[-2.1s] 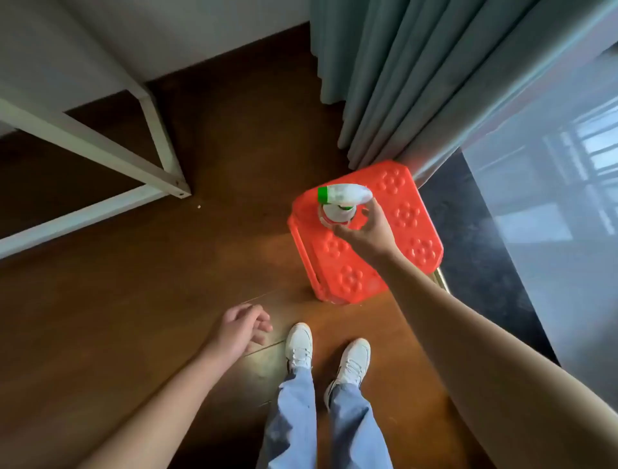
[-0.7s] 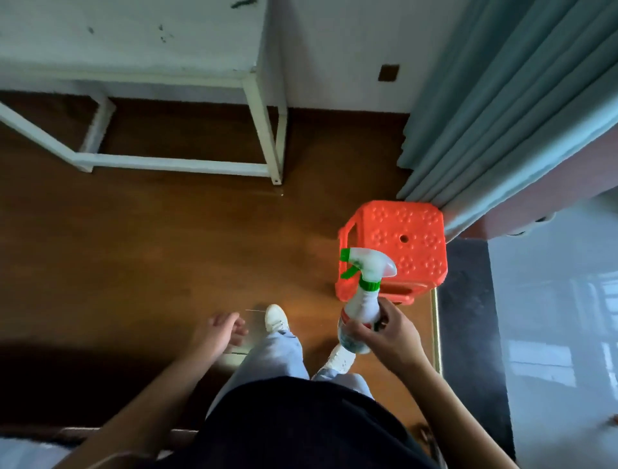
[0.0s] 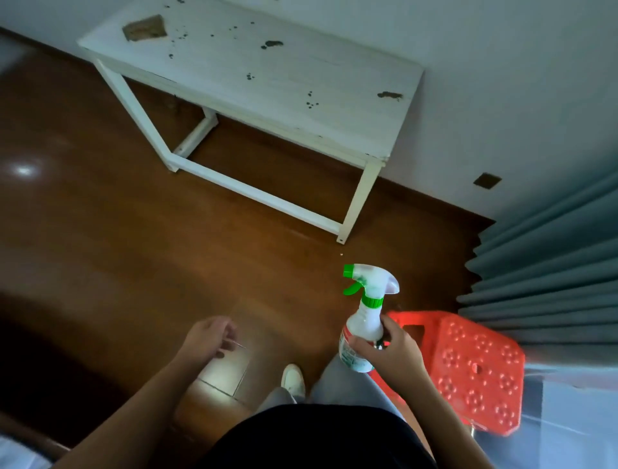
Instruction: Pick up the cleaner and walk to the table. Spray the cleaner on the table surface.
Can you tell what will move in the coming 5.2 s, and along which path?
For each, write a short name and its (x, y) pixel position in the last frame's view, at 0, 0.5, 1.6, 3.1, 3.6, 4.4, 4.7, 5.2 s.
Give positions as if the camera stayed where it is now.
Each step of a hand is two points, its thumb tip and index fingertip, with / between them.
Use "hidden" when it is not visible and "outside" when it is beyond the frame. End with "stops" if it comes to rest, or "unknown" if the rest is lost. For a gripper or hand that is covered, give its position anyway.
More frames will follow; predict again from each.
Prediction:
white spray bottle with green trigger: (364, 322) (277, 217) (151, 108) outside (185, 12) (163, 18) (155, 17) (146, 28)
left hand: (226, 324)/(234, 336) (159, 309)/(174, 318) (68, 172)/(83, 180) (89, 40)/(91, 52) (105, 40)/(104, 47) (113, 44)/(119, 40) (111, 48)/(119, 42) (109, 50)/(117, 42)
right hand: (351, 342)/(366, 333) (270, 232)/(279, 223) (146, 118)/(154, 111) outside (182, 4)/(186, 4) (160, 4)/(164, 11) (153, 3)/(157, 9) (146, 14)/(150, 23)

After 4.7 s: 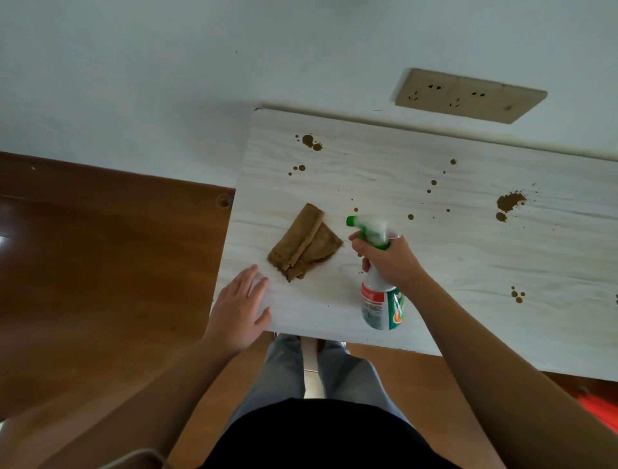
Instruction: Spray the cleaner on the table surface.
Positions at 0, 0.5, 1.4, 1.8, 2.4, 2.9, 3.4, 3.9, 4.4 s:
white spray bottle with green trigger: (380, 280) (365, 299) (351, 308) (348, 303) (356, 313) (349, 311) (354, 308) (367, 315) (373, 318)
left hand: (268, 309)/(264, 282) (263, 311)/(263, 283) (255, 312)/(258, 285) stops
right hand: (354, 243)/(355, 245) (334, 256)/(341, 266) (327, 268)/(339, 273) (327, 258)/(337, 260) (329, 269)/(343, 275) (314, 265)/(332, 268) (322, 269)/(336, 283) (333, 268)/(345, 276) (345, 270)/(356, 278)

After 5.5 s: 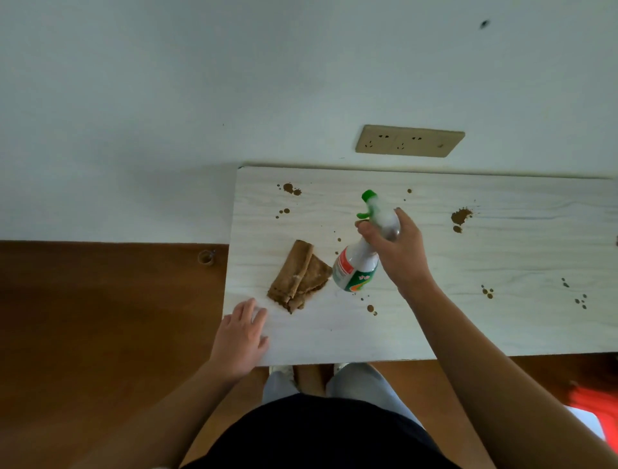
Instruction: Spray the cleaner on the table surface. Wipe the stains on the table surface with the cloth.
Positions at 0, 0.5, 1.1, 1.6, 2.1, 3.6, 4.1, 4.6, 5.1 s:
white spray bottle with green trigger: (364, 251) (423, 204) (448, 186) (440, 190) stops
brown cloth: (298, 278) (298, 278) (298, 278) (298, 278) (298, 278) (298, 278) (296, 277) (308, 269) (292, 279)
left hand: (265, 342)/(263, 318) (305, 293)/(297, 283) (364, 297)/(351, 284) (355, 302)/(347, 314) (317, 316)/(313, 331) (260, 338)/(253, 314) (264, 338)/(254, 310) stops
right hand: (361, 222)/(371, 223) (441, 179)/(446, 177) (469, 164)/(469, 162) (476, 259)/(470, 262) (429, 306)/(423, 308) (304, 252)/(317, 242) (302, 260)/(309, 261) (315, 259)/(311, 255) (297, 304)/(291, 291)

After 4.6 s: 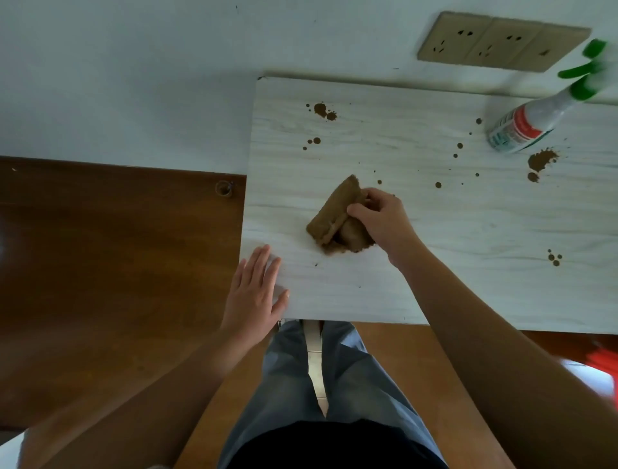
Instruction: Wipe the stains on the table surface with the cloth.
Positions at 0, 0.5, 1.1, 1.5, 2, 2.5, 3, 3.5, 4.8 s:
brown cloth: (341, 219) (320, 227) (317, 228) (329, 193) (327, 124) (336, 114) (311, 124) (277, 127) (280, 122)
left hand: (285, 289)/(274, 259) (286, 289)/(275, 260) (282, 264)/(270, 236) (286, 236)/(275, 212) stops
right hand: (351, 207)/(347, 201) (324, 257)/(318, 242) (309, 249)/(311, 214) (322, 211)/(325, 178) (302, 140)/(318, 110) (319, 129)/(330, 101) (300, 141)/(304, 111) (256, 139)/(255, 115) (262, 137)/(260, 112)

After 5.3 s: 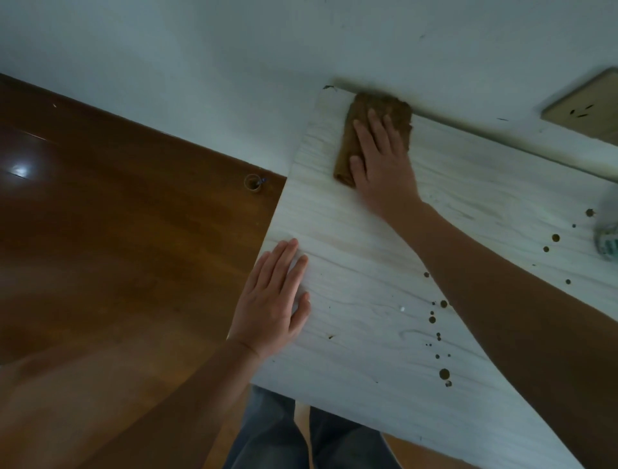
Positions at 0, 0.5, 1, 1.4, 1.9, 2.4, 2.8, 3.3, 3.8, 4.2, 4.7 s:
brown cloth: (374, 140) (364, 168) (354, 231) (446, 158) (394, 257) (427, 216) (432, 238) (374, 268) (370, 294) (300, 326) (316, 333)
left hand: (304, 288)/(300, 253) (306, 289)/(300, 252) (305, 289)/(299, 254) (304, 289)/(299, 253) (305, 290)/(299, 252) (305, 291)/(299, 253) (305, 290)/(299, 252) (307, 291)/(300, 253) (291, 304)/(290, 272) (254, 359)/(257, 320) (207, 358)/(209, 324)
right hand: (355, 156)/(362, 125) (347, 185)/(351, 153) (334, 257)/(339, 218) (421, 173)/(441, 143) (370, 275)/(386, 237) (400, 237)/(421, 204) (406, 254)/(429, 218) (345, 292)/(365, 251) (347, 311)/(364, 272) (275, 348)/(285, 310) (288, 347)/(301, 310)

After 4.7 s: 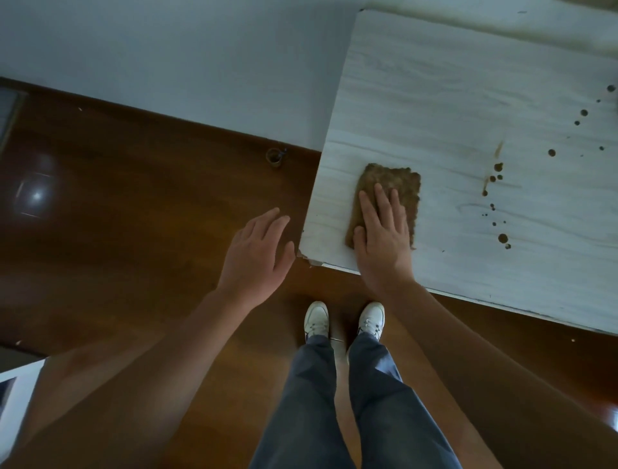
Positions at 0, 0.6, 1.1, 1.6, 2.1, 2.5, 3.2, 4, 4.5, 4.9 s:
brown cloth: (384, 208) (448, 214) (431, 215) (513, 188) (549, 135) (481, 166) (473, 123) (546, 71) (527, 117) (581, 96)
left hand: (290, 241)/(284, 219) (333, 237)/(326, 215) (372, 212)/(366, 189) (428, 189)/(421, 164) stops
right hand: (361, 224)/(367, 191) (428, 229)/(438, 199) (417, 235)/(415, 200) (488, 203)/(491, 175) (529, 144)/(539, 118) (469, 189)/(458, 159) (467, 144)/(453, 117) (527, 83)/(531, 59) (516, 134)/(512, 107) (558, 108)/(567, 84)

